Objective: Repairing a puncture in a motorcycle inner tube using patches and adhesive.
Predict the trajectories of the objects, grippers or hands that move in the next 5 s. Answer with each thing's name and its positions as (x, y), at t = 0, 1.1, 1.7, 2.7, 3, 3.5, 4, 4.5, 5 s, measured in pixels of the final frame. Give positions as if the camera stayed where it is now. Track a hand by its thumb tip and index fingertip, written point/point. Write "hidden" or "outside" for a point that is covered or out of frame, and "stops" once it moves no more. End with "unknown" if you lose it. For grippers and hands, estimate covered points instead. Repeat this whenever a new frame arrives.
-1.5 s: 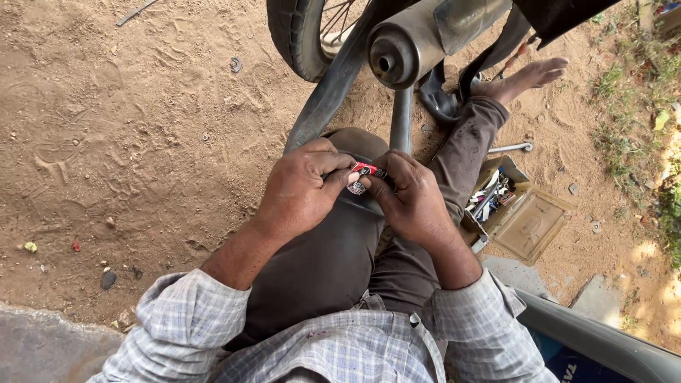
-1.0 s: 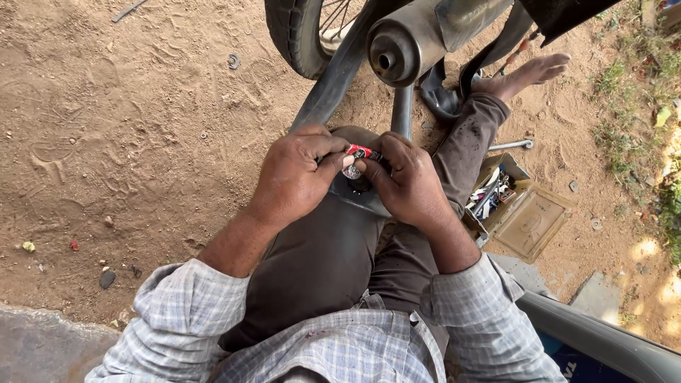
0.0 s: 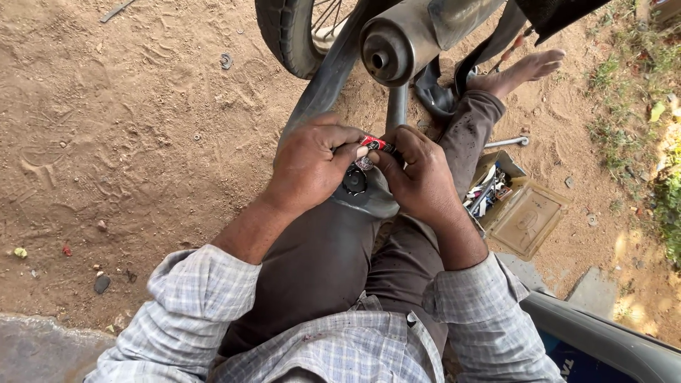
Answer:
red and white adhesive tube: (368, 149) (376, 180) (344, 181) (345, 146) (353, 144) (363, 145) (367, 162) (353, 163) (348, 158)
left hand: (361, 148)/(362, 139) (290, 143)/(292, 130) (299, 152)/(299, 138) (277, 157)/(283, 139) (272, 155)/(284, 135) (274, 151)/(278, 138) (278, 147)/(279, 139) stops
right hand: (369, 156)/(385, 150) (377, 184)/(394, 185) (349, 187)/(364, 183) (351, 152)/(365, 148) (357, 149)/(374, 143) (363, 153)/(380, 152) (369, 168)/(388, 168) (357, 172)/(374, 167) (353, 164)/(370, 160)

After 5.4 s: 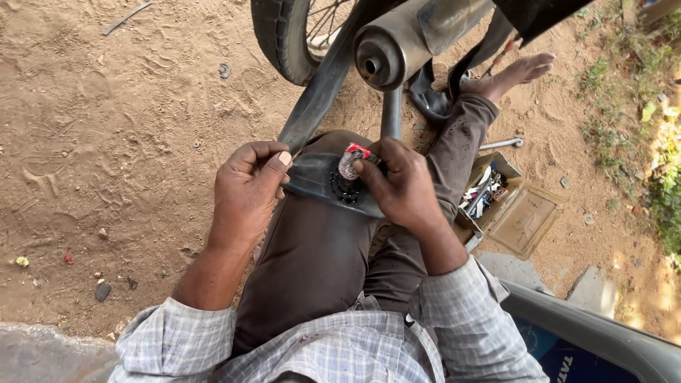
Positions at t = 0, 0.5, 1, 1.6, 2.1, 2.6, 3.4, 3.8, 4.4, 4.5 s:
red and white adhesive tube: (353, 159) (447, 140) (376, 176) (382, 183) (404, 180) (388, 186) (479, 193) stops
left hand: (286, 159)/(287, 152) (312, 167)/(315, 156) (344, 172)/(354, 171) (368, 178)/(367, 172) (398, 173)/(383, 172) (381, 192)/(378, 172) (301, 196)/(286, 175) (296, 200)/(280, 176) (320, 214)/(316, 189) (320, 214)/(316, 189)
right hand: (356, 165)/(371, 165) (461, 150)/(451, 142) (390, 183)/(378, 180) (388, 192)/(383, 188) (410, 191)/(402, 186) (404, 193)/(395, 189) (491, 198)/(456, 186) (452, 199)/(443, 194) (345, 241)/(355, 199) (342, 242)/(352, 198)

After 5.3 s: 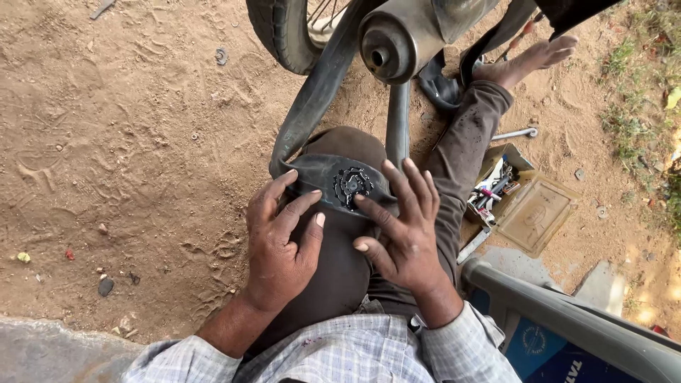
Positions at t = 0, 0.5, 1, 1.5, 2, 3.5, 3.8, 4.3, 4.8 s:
right hand: (354, 242)/(361, 197) (342, 243)/(342, 197) (339, 237)/(337, 188) (344, 245)/(340, 201) (363, 249)/(357, 202) (369, 230)/(367, 186) (368, 224)/(367, 180) (363, 218)/(363, 175) (365, 217)/(365, 176)

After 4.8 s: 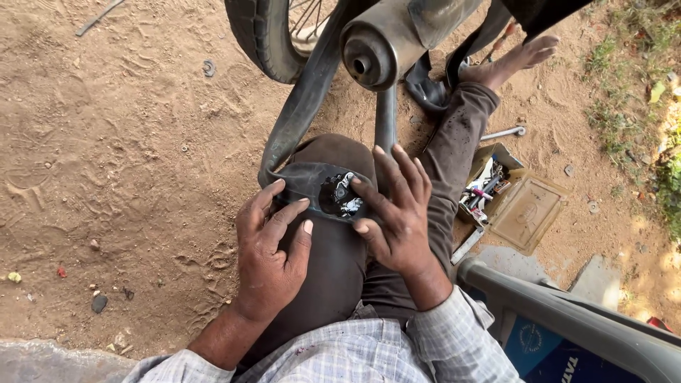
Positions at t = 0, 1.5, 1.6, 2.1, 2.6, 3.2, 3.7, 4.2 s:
right hand: (356, 224)/(355, 182) (339, 228)/(337, 180) (338, 226)/(337, 179) (336, 228)/(332, 180) (330, 231)/(326, 185) (327, 241)/(322, 192) (332, 236)/(328, 193) (332, 250)/(326, 206)

